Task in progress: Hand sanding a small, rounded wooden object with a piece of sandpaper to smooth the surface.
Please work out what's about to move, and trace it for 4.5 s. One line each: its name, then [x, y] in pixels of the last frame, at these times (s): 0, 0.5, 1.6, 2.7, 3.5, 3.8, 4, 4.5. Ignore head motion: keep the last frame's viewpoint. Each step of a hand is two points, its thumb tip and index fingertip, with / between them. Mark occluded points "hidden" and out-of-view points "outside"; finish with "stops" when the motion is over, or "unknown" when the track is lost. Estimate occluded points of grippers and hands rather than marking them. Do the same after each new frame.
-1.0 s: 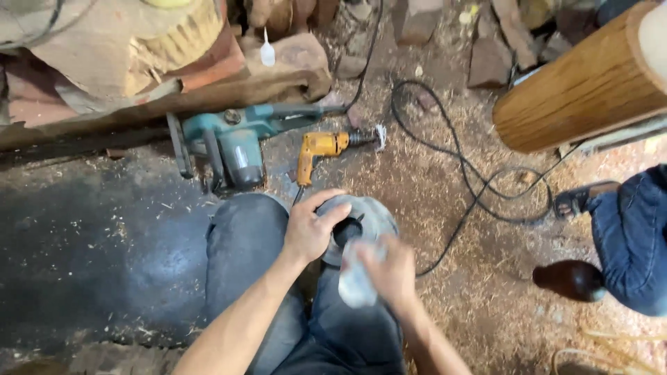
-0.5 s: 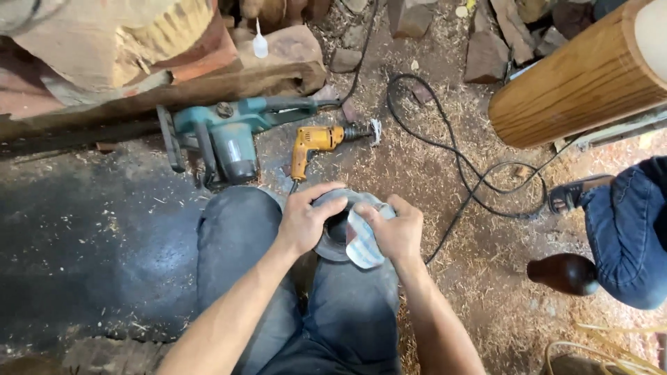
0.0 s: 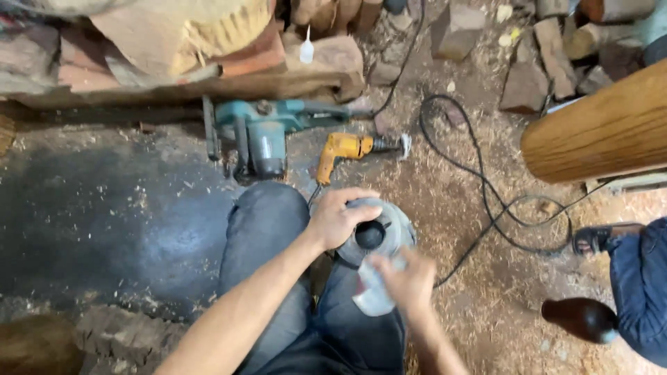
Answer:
pale blue-white piece of sandpaper: [377, 286] [382, 260] [373, 284] [360, 284] [390, 255] [387, 257] [370, 278] [395, 263]
left hand: [380, 208]/[381, 194] [376, 208]/[374, 193] [378, 219]/[373, 201] [370, 204]/[366, 188] [375, 204]/[370, 187] [377, 204]/[371, 187] [373, 204]/[368, 188] [378, 219]/[359, 204]
right hand: [379, 247]/[398, 258] [382, 232]/[399, 250] [382, 250]/[401, 263] [367, 251]/[388, 264] [385, 227]/[403, 242] [383, 230]/[406, 243] [371, 242]/[394, 252] [394, 228]/[407, 243]

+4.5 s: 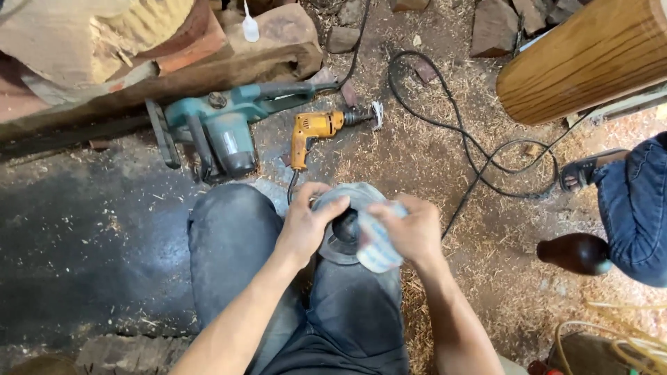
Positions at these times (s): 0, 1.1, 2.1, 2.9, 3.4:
round gray wooden vase with a dark opening: [349, 223] [351, 213] [348, 206] stops
pale blue-white piece of sandpaper: [378, 240] [356, 266] [353, 250] [373, 230] [356, 259]
left hand: [349, 201]/[330, 188] [340, 202]/[326, 180] [336, 185]/[328, 168] [347, 182]/[340, 164] [342, 182]/[331, 166]
right hand: [371, 204]/[387, 216] [358, 227]/[378, 240] [350, 221]/[377, 237] [366, 202]/[390, 219] [356, 219]/[380, 218]

